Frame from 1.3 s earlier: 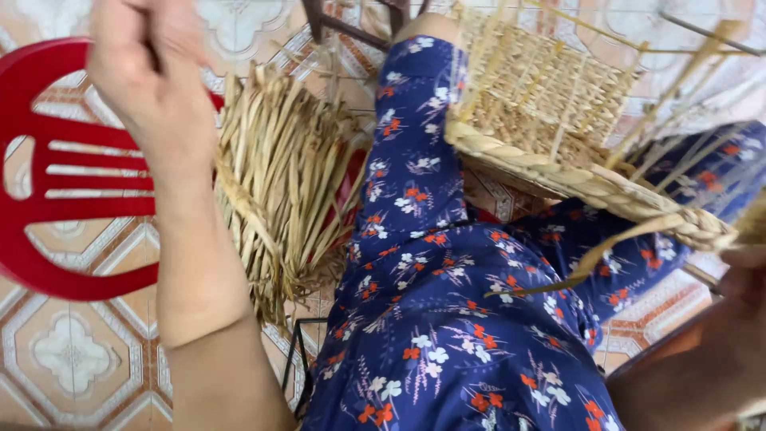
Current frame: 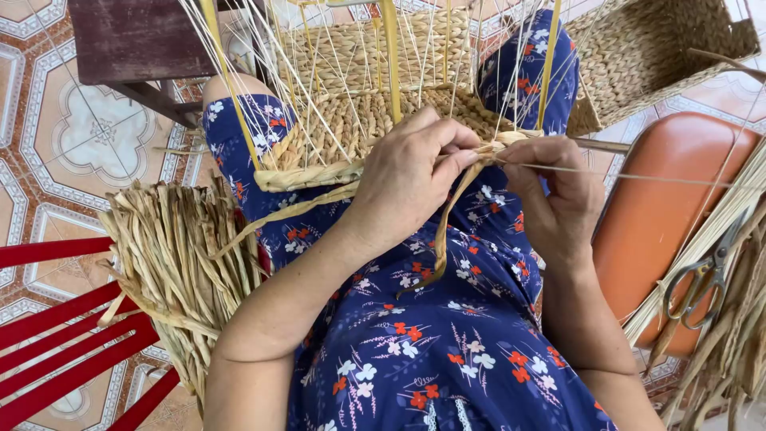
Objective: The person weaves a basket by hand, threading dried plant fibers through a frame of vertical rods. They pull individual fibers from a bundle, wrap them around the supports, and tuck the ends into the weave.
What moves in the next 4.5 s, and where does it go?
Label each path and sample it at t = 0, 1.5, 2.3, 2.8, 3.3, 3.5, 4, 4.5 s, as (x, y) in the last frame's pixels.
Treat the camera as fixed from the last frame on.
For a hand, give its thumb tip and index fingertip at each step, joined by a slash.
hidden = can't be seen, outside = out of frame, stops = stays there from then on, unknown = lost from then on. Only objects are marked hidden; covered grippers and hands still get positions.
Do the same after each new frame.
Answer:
left hand: (475, 154)/(465, 150) (442, 130)/(459, 100) (414, 183)/(397, 150) (420, 163)/(422, 154) (355, 280)/(322, 221) (436, 228)/(438, 145) (414, 191)/(382, 158) (437, 108)/(455, 107)
right hand: (513, 159)/(522, 155) (468, 133)/(470, 124) (461, 126)/(466, 119) (507, 120)/(491, 124) (461, 131)/(461, 123) (474, 128)/(476, 120) (429, 148)/(431, 133) (456, 119)/(455, 117)

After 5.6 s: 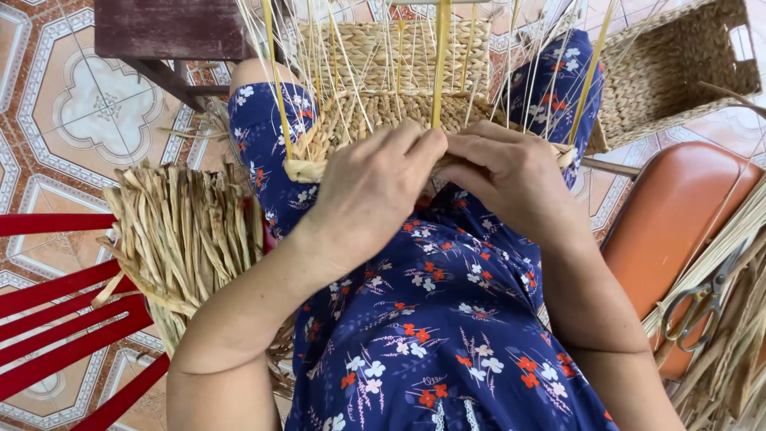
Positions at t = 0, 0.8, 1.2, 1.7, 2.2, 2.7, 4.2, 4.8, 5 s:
unfinished woven basket with upright rods: (425, 117) (419, 118) (415, 122) (409, 133) (412, 130) (392, 144) (423, 125) (428, 120) (426, 117)
dried plant fiber strand: (153, 293) (153, 293) (153, 293) (153, 293) (145, 315) (136, 225) (271, 216) (286, 215) (285, 212)
left hand: (425, 160)/(427, 144) (416, 116)/(417, 72) (388, 164)/(399, 154) (93, 227)/(91, 224) (151, 294)/(135, 314) (141, 254)/(152, 247) (420, 242)/(436, 219) (425, 142)/(412, 134) (421, 138)/(407, 136)
right hand: (444, 173)/(439, 138) (437, 128)/(441, 127) (453, 132)/(446, 98) (543, 160)/(535, 151) (547, 175)/(529, 177) (432, 201)/(418, 172) (466, 135)/(467, 120) (446, 142)/(455, 122) (445, 139)/(453, 121)

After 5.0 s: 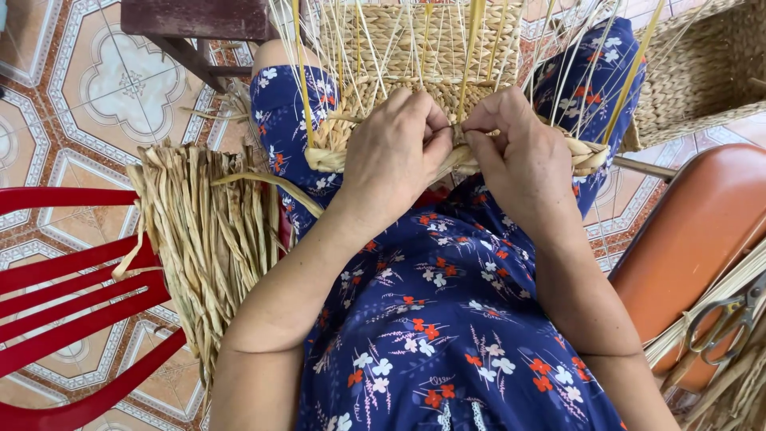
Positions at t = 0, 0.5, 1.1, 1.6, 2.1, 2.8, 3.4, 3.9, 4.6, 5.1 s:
unfinished woven basket with upright rods: (455, 111) (454, 113) (453, 111) (448, 116) (448, 119) (449, 122) (446, 120) (449, 122) stops
dried plant fiber strand: (305, 201) (298, 198) (304, 206) (270, 199) (271, 204) (272, 203) (296, 218) (278, 220) hidden hidden
left hand: (448, 133)/(433, 130) (446, 129)/(437, 131) (443, 190)/(432, 165) (399, 169)/(409, 152) (415, 157)/(407, 148) (400, 155)/(366, 79) (426, 185)/(418, 156) (410, 165)/(411, 158) (387, 142)/(380, 129) (392, 121)/(402, 123)
right hand: (473, 135)/(483, 117) (471, 132)/(478, 113) (482, 140)/(479, 118) (471, 139)/(469, 103) (437, 130)/(440, 121) (437, 138)/(429, 128) (443, 128)/(443, 111) (433, 157)/(419, 127) (415, 144)/(420, 125) (421, 144)/(424, 129)

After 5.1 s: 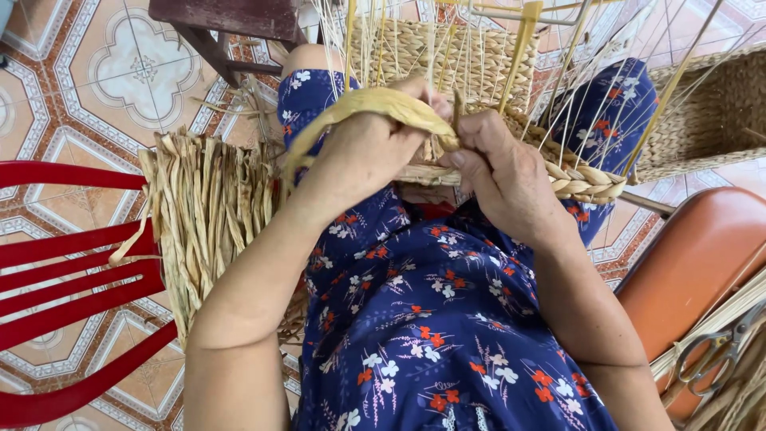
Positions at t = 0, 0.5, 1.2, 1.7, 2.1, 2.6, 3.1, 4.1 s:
left hand: (435, 122)/(442, 126) (414, 173)/(393, 82) (407, 183)/(412, 178) (380, 186)/(379, 187) (397, 182)/(378, 174) (394, 92)/(420, 114) (379, 173)/(366, 149) (381, 186)/(361, 156)
right hand: (457, 149)/(462, 134) (447, 152)/(440, 148) (449, 133)/(457, 126) (425, 177)/(422, 135) (423, 152)/(427, 139) (444, 134)/(443, 126) (422, 153)/(422, 143) (406, 153)/(408, 137)

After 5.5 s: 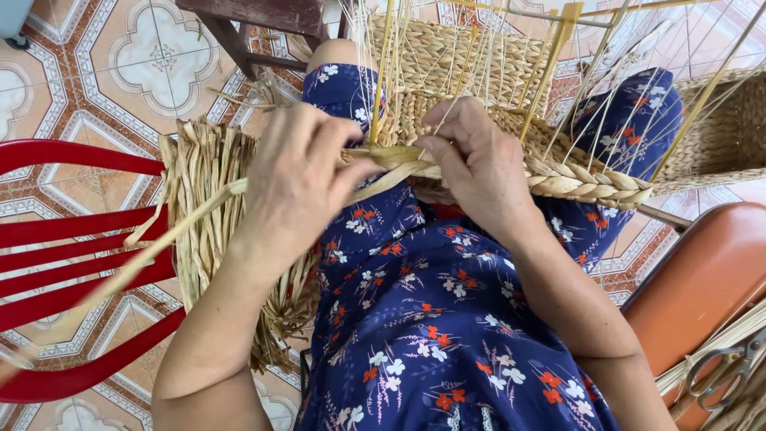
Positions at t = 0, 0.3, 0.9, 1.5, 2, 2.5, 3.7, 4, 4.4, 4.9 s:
unfinished woven basket with upright rods: (515, 138) (520, 137) (510, 142) (519, 134) (509, 147) (475, 167) (487, 157) (502, 149) (507, 151) (509, 152)
dried plant fiber strand: hidden hidden hidden hidden hidden hidden (194, 237) (243, 226) (247, 223) (254, 199)
left hand: (380, 175)/(355, 145) (375, 181)/(373, 165) (387, 144)/(372, 108) (394, 128)/(398, 139) (396, 167)/(394, 120) (279, 169)/(275, 155) (347, 201)/(343, 180) (368, 161)/(372, 156) (377, 150)/(376, 143) (396, 165)/(399, 148)
right hand: (431, 137)/(437, 125) (440, 144)/(445, 125) (412, 141)/(417, 133) (421, 135)/(425, 119) (401, 151)/(395, 133) (425, 148)/(425, 116) (413, 184)/(418, 162) (458, 143)/(448, 127) (414, 153)/(419, 144) (429, 189)/(430, 185)

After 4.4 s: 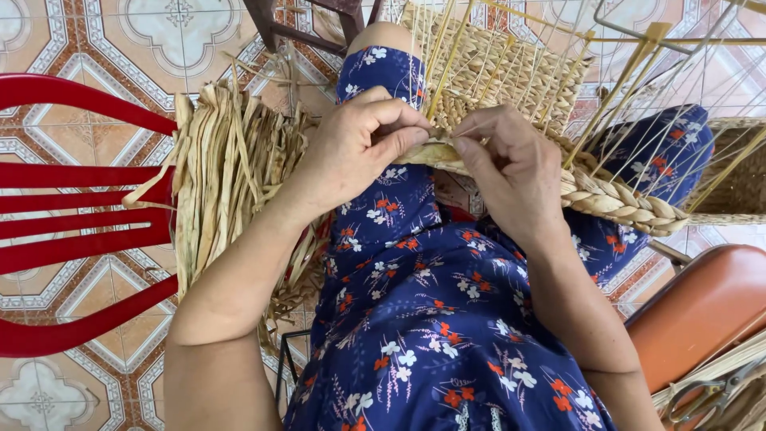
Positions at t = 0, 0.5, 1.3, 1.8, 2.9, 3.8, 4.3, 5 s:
unfinished woven basket with upright rods: (557, 153) (558, 155) (560, 158) (562, 157) (559, 151) (573, 147) (561, 149) (711, 79)
dried plant fiber strand: (281, 188) (291, 165) (303, 141) hidden hidden hidden hidden hidden
left hand: (424, 134)/(423, 127) (439, 152)/(444, 136) (419, 164)/(426, 141) (401, 135)/(387, 111) (403, 92)/(415, 79) (301, 76)/(341, 110) (406, 135)/(411, 110) outside
right hand: (460, 143)/(466, 135) (468, 182)/(472, 176) (468, 117)/(471, 120) (420, 146)/(428, 129) (441, 132)/(446, 120) (478, 136)/(477, 113) (441, 128)/(446, 111) (639, 14)/(626, 14)

